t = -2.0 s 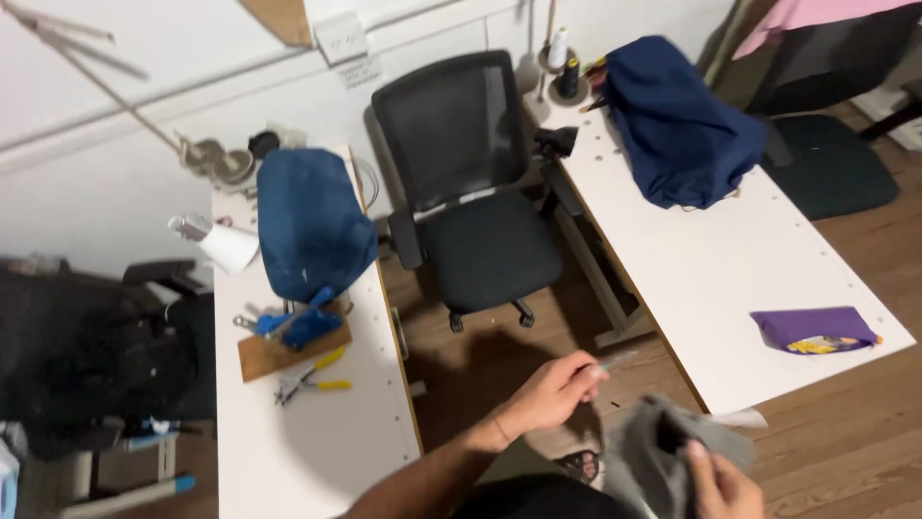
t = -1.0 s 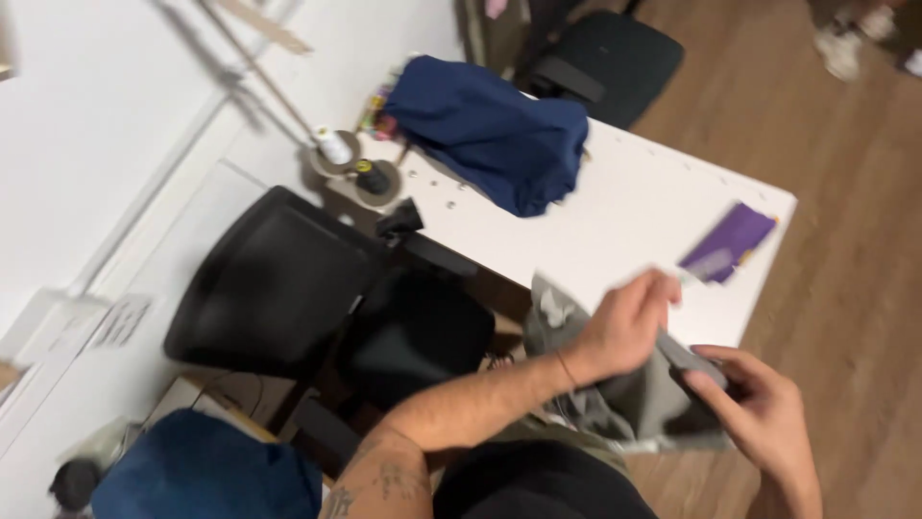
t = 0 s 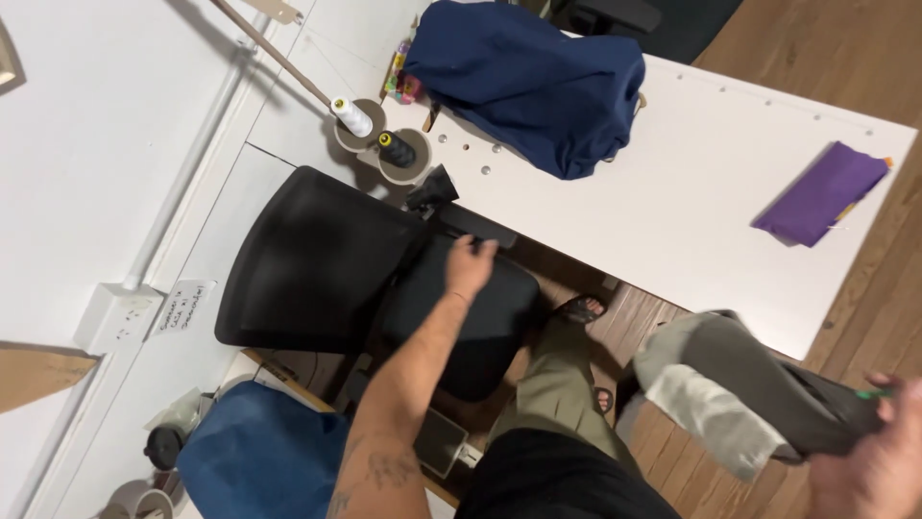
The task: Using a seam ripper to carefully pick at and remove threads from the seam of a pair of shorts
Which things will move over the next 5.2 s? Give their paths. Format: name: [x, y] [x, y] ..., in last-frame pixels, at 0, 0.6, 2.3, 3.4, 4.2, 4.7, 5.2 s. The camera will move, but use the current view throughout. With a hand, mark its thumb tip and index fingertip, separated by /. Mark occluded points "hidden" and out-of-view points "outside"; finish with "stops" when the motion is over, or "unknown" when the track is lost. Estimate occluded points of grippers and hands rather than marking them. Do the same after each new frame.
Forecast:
grey shorts with white pocket linings: [742, 396] [746, 379] outside [734, 440] [578, 389] [665, 427] [738, 432]
green seam ripper: [872, 394] [879, 405] outside outside [547, 498] [608, 513] outside
black mesh-back office chair: [396, 288] [389, 352] hidden hidden hidden hidden hidden
left hand: [493, 242]/[473, 237] [435, 247]/[390, 248] unknown
right hand: [913, 380]/[886, 389] [911, 399]/[894, 401] outside outside [534, 518]/[573, 515] outside outside

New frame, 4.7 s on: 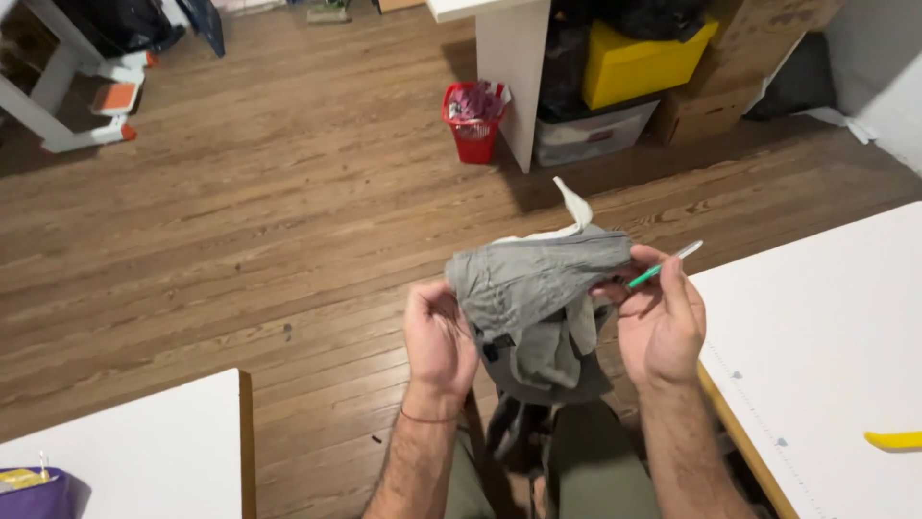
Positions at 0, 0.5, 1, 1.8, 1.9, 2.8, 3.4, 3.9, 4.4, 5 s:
grey shorts with white pocket linings: [539, 303] [491, 250] [479, 250] [466, 93] [455, 77] [495, 18] [424, 127] [427, 132] [428, 146] [425, 166]
green seam ripper: [650, 274] [624, 227] [531, 122] outside outside [549, 10] [540, 44] [519, 64] [500, 107] [487, 125]
clear seam ripper cap: [686, 251] [642, 191] [534, 95] outside outside outside outside [523, 48] [524, 89] [516, 113]
left hand: [447, 275]/[475, 260] [429, 186]/[485, 171] [481, 156]/[484, 175] [420, 84]/[419, 93] [408, 89]/[403, 96] outside [388, 54]/[378, 46] [445, 92]/[430, 87] [458, 124]/[455, 124] [459, 134]/[457, 103]
right hand: [676, 262]/[635, 250] [636, 204]/[607, 216] [548, 108]/[525, 143] outside outside outside [551, 15]/[540, 33] [509, 62]/[510, 78] [509, 92]/[504, 96] [495, 117]/[495, 109]

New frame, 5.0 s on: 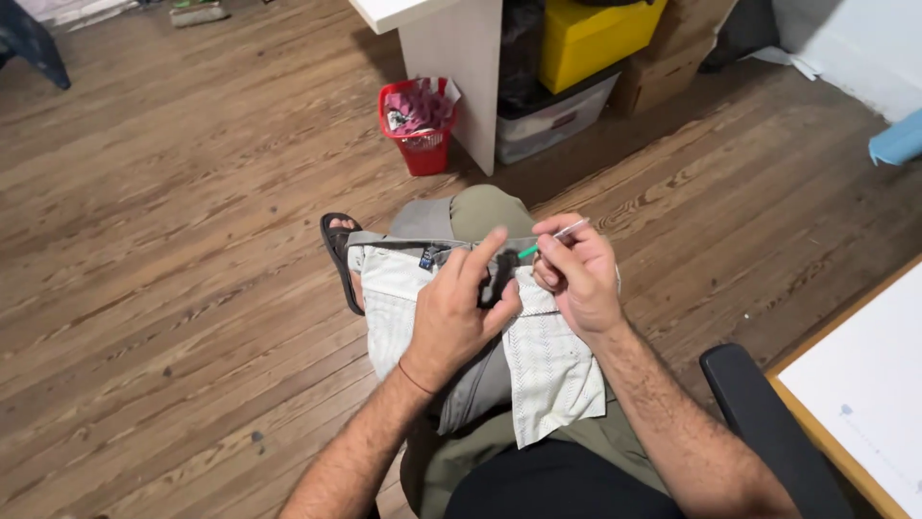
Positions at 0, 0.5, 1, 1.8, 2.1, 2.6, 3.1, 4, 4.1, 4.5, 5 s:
green seam ripper: [533, 249] [544, 240] [529, 232] [544, 299] [549, 345] [580, 409] [582, 426] [583, 478] [583, 465] [569, 412] [550, 402]
clear seam ripper cap: [571, 229] [582, 219] [583, 243] [585, 286] [598, 320] [622, 389] [630, 409] hidden hidden hidden hidden
left hand: [510, 281]/[503, 246] [491, 274]/[492, 263] [484, 268]/[489, 257] [535, 311]/[528, 295] [538, 359]/[538, 378] [569, 430]/[553, 438] [580, 456]/[553, 453] [570, 483]/[543, 511] [563, 480]/[536, 491] [575, 454]/[619, 421] [569, 428]/[590, 422]
right hand: [544, 238]/[537, 225] [555, 228]/[544, 222] [558, 223]/[535, 216] [558, 299]/[550, 283] [560, 326]/[549, 323] [593, 400]/[590, 391] [590, 429]/[595, 415] [605, 475]/[591, 444] [600, 470]/[593, 439] [592, 426]/[566, 451] [566, 433]/[551, 450]

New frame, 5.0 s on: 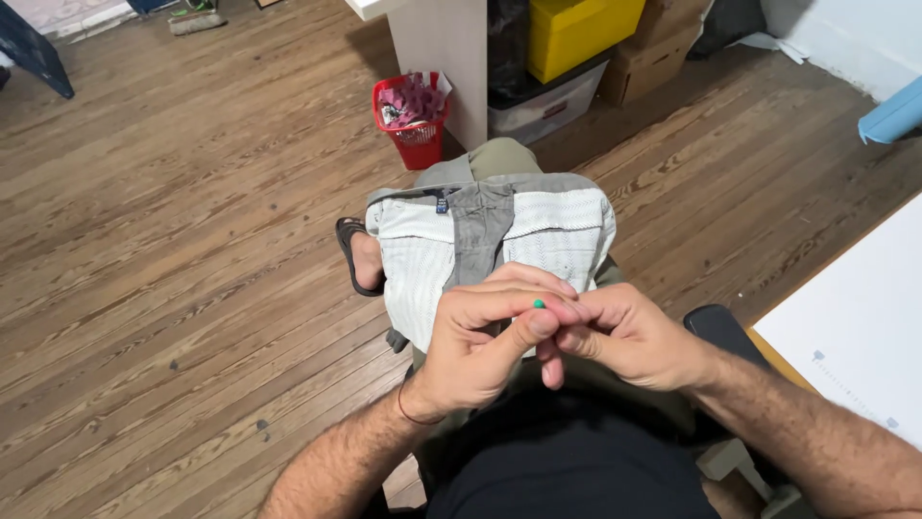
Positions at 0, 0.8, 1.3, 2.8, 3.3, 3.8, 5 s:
green seam ripper: [539, 306] [523, 270] [496, 246] [500, 266] hidden hidden hidden
left hand: [554, 315]/[573, 313] [521, 268]/[555, 255] [504, 251]/[525, 241] [499, 263]/[507, 258] [403, 275]/[468, 265] [428, 260]/[470, 276] unknown
right hand: [555, 337]/[542, 359] [544, 284]/[535, 331] [520, 269]/[522, 308] [519, 283]/[518, 310] unknown

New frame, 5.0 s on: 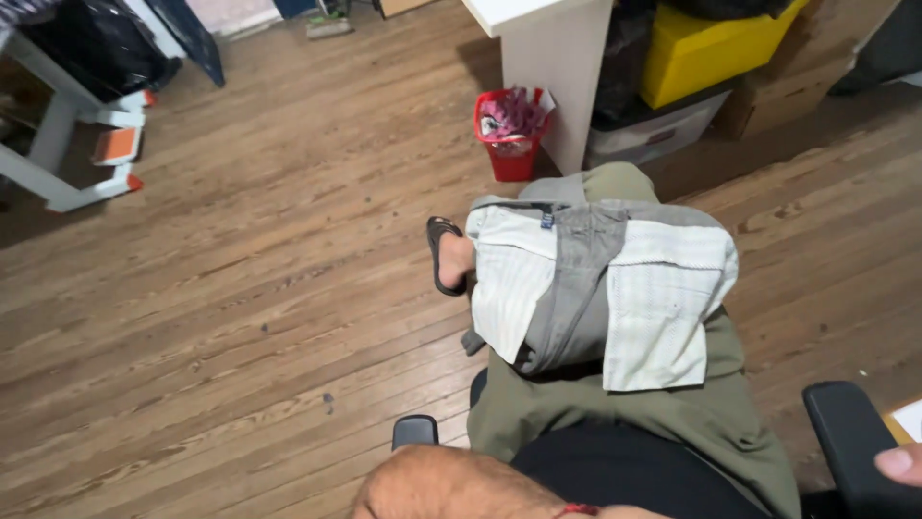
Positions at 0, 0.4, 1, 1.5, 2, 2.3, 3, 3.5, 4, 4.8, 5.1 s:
grey shorts with white pocket linings: [594, 285] [594, 285] [594, 285] [594, 285] [594, 285] [594, 285] [578, 299] [590, 305] [590, 310] stops
green seam ripper: hidden hidden [636, 310] [668, 305] [678, 307] [678, 306] [618, 164] [651, 209] [674, 298] [668, 305] [669, 304]
clear seam ripper cap: hidden hidden [714, 319] [726, 301] [720, 302] [718, 307] [697, 224] [687, 180] [705, 249] stops

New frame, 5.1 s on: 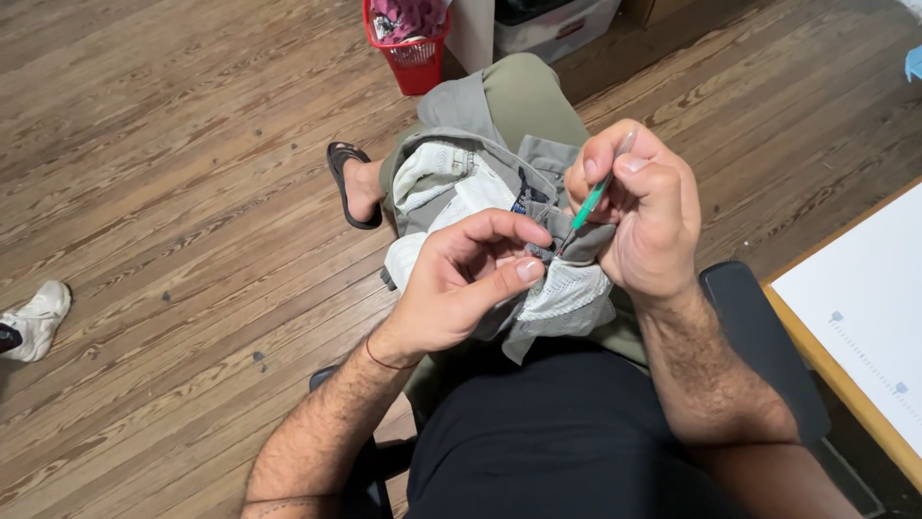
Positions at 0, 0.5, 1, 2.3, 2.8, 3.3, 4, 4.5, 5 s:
green seam ripper: [588, 208] [565, 219] [593, 185] [560, 222] [581, 197] [583, 195] [572, 205] [615, 157] [619, 188]
clear seam ripper cap: [622, 148] [579, 161] [623, 136] [581, 170] [611, 143] [614, 142] [601, 151] [662, 116] [682, 171]
left hand: [536, 268]/[540, 237] [537, 269]/[541, 241] [528, 246]/[533, 210] [522, 245]/[528, 212] [524, 243]/[529, 211] [523, 242]/[528, 214] [524, 243]/[526, 214] [521, 220]/[512, 191] [554, 234]/[554, 232]
right hand: [617, 159]/[590, 167] [578, 176]/[552, 182] [623, 143]/[594, 147] [576, 179]/[556, 189] [606, 154]/[580, 165] [609, 153]/[584, 162] [598, 164]/[570, 174] [660, 121]/[626, 124] [670, 175]/[637, 163]

